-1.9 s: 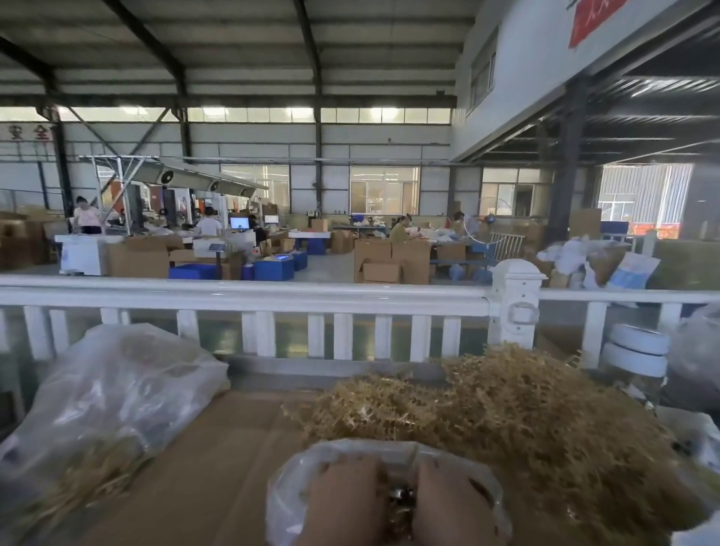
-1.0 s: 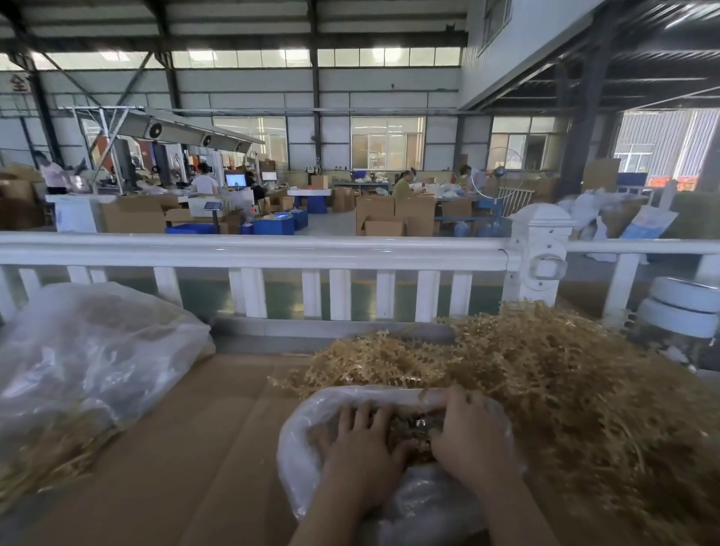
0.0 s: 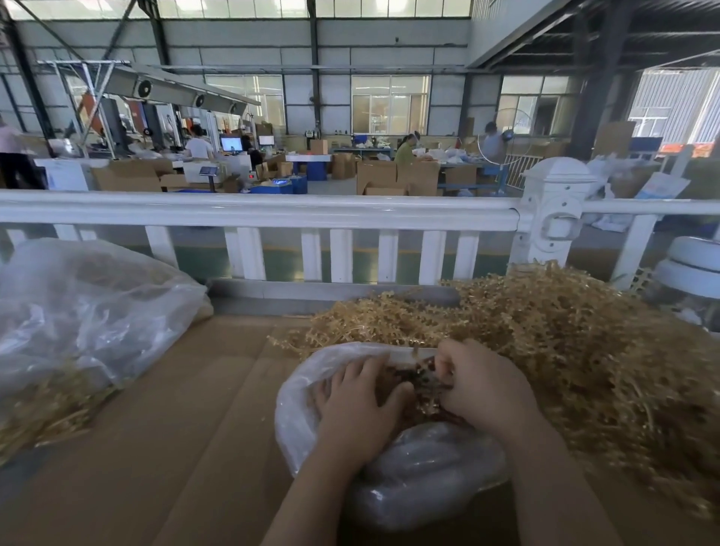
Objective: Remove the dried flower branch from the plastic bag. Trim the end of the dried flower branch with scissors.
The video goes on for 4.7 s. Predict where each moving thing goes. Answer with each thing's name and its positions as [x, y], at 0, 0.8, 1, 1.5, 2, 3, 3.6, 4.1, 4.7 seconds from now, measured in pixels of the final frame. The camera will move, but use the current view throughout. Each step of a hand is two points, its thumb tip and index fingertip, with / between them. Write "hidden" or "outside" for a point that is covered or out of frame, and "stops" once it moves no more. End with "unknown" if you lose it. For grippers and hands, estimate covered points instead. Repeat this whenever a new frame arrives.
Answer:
red-handled scissors: [423, 370] [382, 342] [375, 345] [370, 337] [391, 331] [424, 312] [436, 302] [419, 307] [440, 301]
golden dried flower branch: [419, 362] [394, 349] [385, 354] [376, 352] [376, 340] [369, 352] [369, 352] [360, 351] [369, 339]
left hand: [405, 377]/[389, 350] [400, 360]/[377, 351] [387, 358]/[369, 349] [375, 357]/[363, 349] [361, 345]/[356, 350] [366, 342]/[353, 338] [396, 364]/[394, 363] [376, 350]/[379, 346] [375, 348]/[370, 329]
right hand: [447, 388]/[444, 377] [396, 364]/[404, 342] [397, 372]/[399, 349] [397, 373]/[408, 337] [439, 353]/[438, 335] [395, 352]/[409, 343] [400, 335]/[416, 331] [388, 353]/[405, 344] [406, 339]/[421, 333]

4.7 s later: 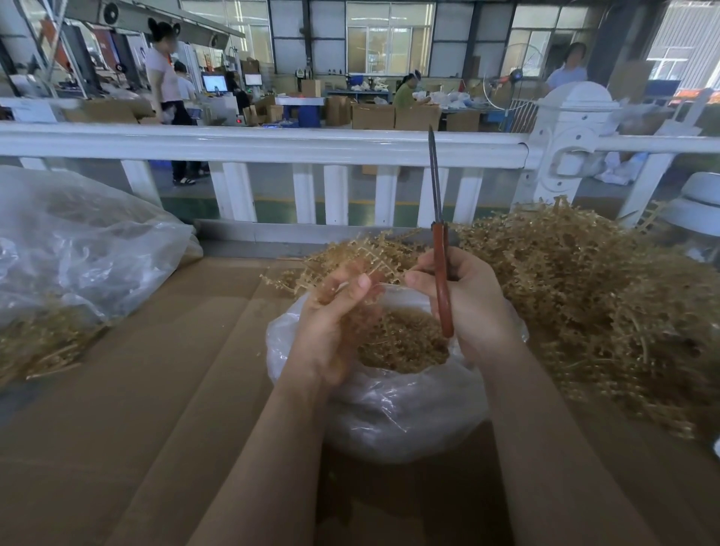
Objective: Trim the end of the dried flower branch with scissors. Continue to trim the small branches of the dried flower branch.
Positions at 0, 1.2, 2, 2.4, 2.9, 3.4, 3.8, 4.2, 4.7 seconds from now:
red-handled scissors: [440, 232] [411, 241] [411, 275] [406, 298] [398, 298] stops
golden dried flower branch: [362, 274] [357, 279] [319, 274] [316, 270] [321, 269] [324, 270] [325, 270] stops
left hand: [369, 282]/[364, 266] [387, 297]/[377, 291] [354, 277]/[332, 273] [354, 277]/[329, 267] [359, 282]/[339, 273] [362, 284]/[353, 274] [364, 282]/[355, 276] [355, 275]/[351, 266] [359, 279]/[354, 273]
right hand: [402, 274]/[418, 267] [384, 281]/[400, 271] [381, 306]/[402, 286] [385, 331]/[401, 305] [374, 331]/[398, 311] [375, 330]/[395, 313] [377, 328]/[400, 314] [374, 325]/[391, 300] [377, 327]/[397, 309]

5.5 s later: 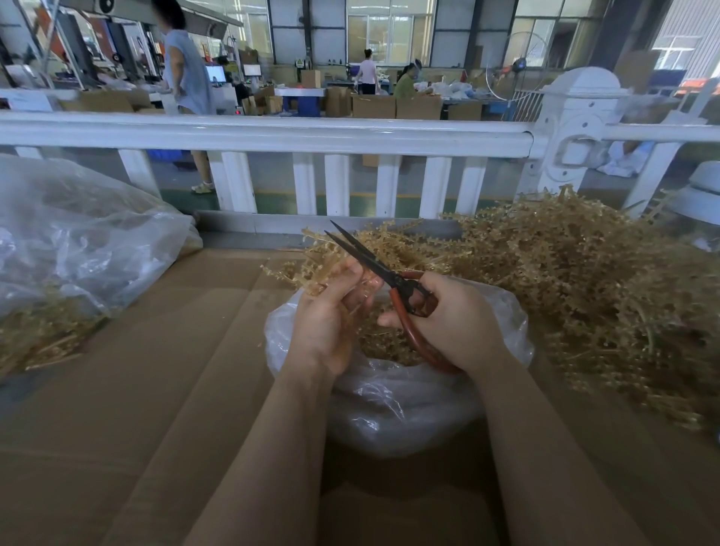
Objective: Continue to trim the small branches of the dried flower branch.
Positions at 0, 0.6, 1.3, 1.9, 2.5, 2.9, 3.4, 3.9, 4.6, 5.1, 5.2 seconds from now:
red-handled scissors: [399, 284] [402, 265] [419, 259] [411, 258] [413, 259] [401, 282] stops
golden dried flower branch: [334, 265] [359, 289] [385, 280] [382, 280] [374, 281] [344, 267] stops
left hand: [364, 270]/[359, 261] [390, 289]/[396, 282] [381, 283]/[380, 272] [376, 275]/[381, 283] [364, 269]/[369, 272] [350, 266]/[354, 275] [343, 268]/[348, 275] [351, 272]/[361, 277] [340, 268]/[349, 265] [347, 269]/[358, 268] [348, 269]/[360, 267]
right hand: [379, 315]/[393, 290] [384, 291]/[390, 292] [399, 286]/[403, 294] [391, 285]/[399, 294] [390, 284]/[400, 286] [378, 310]/[393, 287] [375, 312]/[398, 296] stops

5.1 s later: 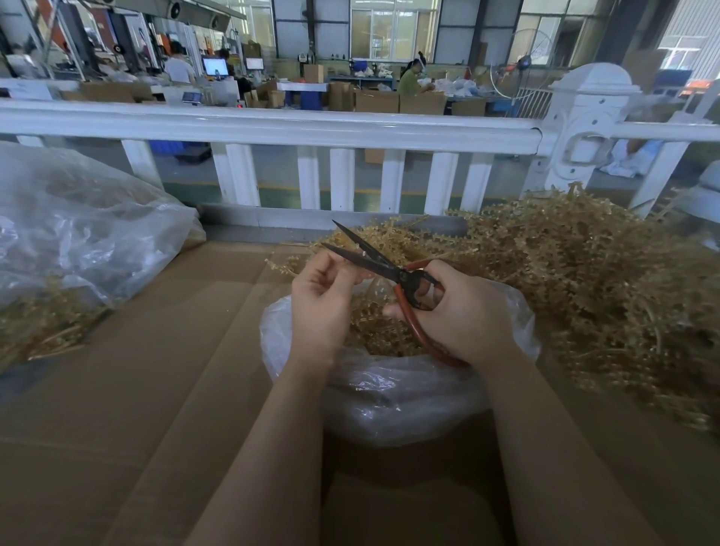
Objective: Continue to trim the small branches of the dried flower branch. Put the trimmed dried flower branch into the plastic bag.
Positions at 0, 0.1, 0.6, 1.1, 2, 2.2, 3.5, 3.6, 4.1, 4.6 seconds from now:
red-handled scissors: [404, 277] [404, 277] [404, 277] [404, 277] [428, 246] [437, 241] [438, 239] [437, 238] [417, 240] [426, 239]
golden dried flower branch: [353, 263] [353, 263] [357, 263] [358, 265] [378, 279] [388, 282] hidden hidden hidden hidden
golden dried flower branch: hidden hidden hidden hidden hidden hidden [302, 259] [310, 258] [365, 256] [356, 266]
left hand: [355, 263]/[366, 262] [356, 263]/[368, 262] [364, 268]/[375, 267] [357, 270]/[367, 263] [356, 253]/[356, 260] [411, 299]/[404, 296] [319, 245]/[323, 241] [328, 246]/[332, 244] [375, 260]/[368, 258] [388, 276]/[396, 282]
right hand: [380, 305]/[404, 288] [380, 304]/[405, 288] [378, 304]/[405, 289] [377, 304]/[401, 291] [406, 276]/[407, 285] [410, 268]/[411, 277] [414, 266]/[427, 270] [407, 262]/[418, 268] [385, 285]/[405, 276] [391, 275]/[408, 273]

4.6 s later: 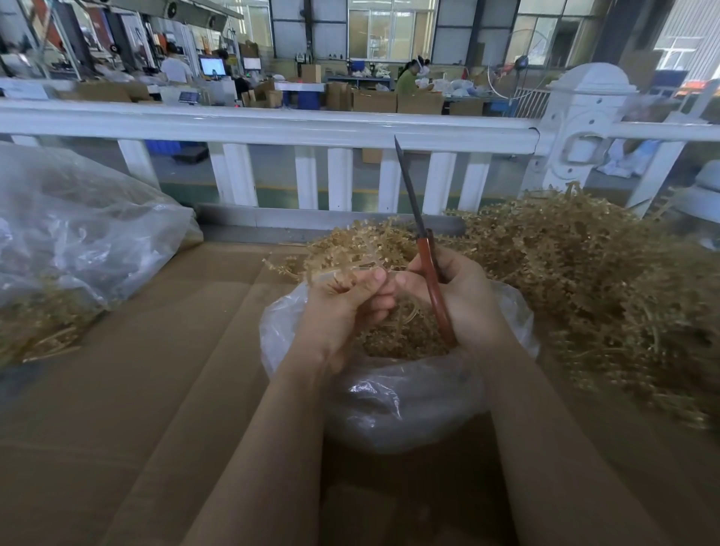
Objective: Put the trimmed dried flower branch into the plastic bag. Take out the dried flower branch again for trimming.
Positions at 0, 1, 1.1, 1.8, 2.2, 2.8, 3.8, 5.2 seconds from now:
red-handled scissors: [424, 239] [396, 282] stops
golden dried flower branch: [354, 266] [314, 250] [315, 249] [319, 246] [322, 246] [327, 250] stops
left hand: [386, 276]/[394, 282] [350, 262]/[348, 261] [351, 261]/[350, 261] [355, 261]/[352, 257] [351, 258]/[352, 260] [352, 260]/[359, 267] [365, 262]/[376, 271] [351, 261]/[354, 266]
right hand: [390, 275]/[407, 273] [372, 311]/[389, 284] [370, 311]/[389, 284] [368, 311]/[396, 301] [371, 308]/[393, 293] [369, 309]/[388, 281] [373, 306]/[389, 287] [372, 306]/[392, 288]

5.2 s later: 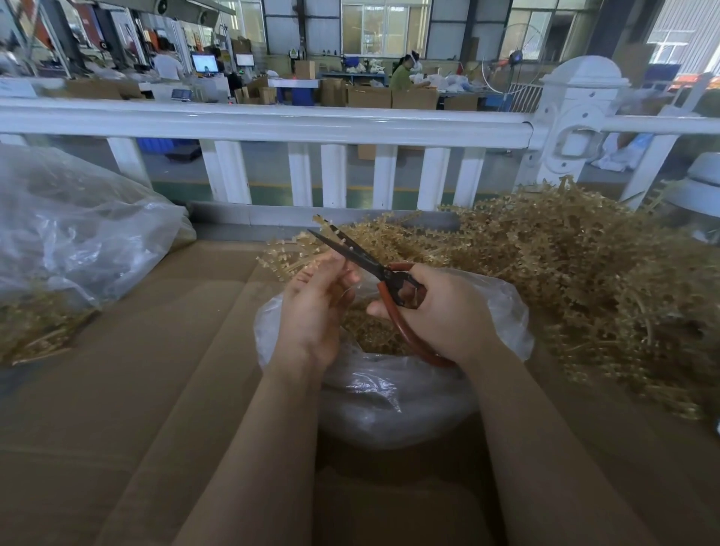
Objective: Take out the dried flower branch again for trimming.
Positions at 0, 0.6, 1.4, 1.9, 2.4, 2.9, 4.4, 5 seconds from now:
red-handled scissors: [388, 277] [396, 250] [426, 237] [398, 258] [389, 276] stops
golden dried flower branch: [323, 251] [343, 269] [377, 266] [358, 262] [336, 259] [339, 254] [344, 253] [346, 255]
left hand: [344, 259]/[347, 263] [369, 267]/[373, 267] [369, 265]/[370, 252] [353, 259]/[354, 269] [343, 254]/[347, 265] [342, 256]/[346, 267] [351, 264]/[360, 271] [338, 253]/[348, 264]
right hand: [365, 303]/[387, 285] [374, 276]/[385, 282] [403, 266]/[405, 278] [374, 284]/[392, 275] [367, 301]/[389, 281] [364, 299]/[385, 279] [364, 301]/[387, 283] [365, 300]/[389, 284]

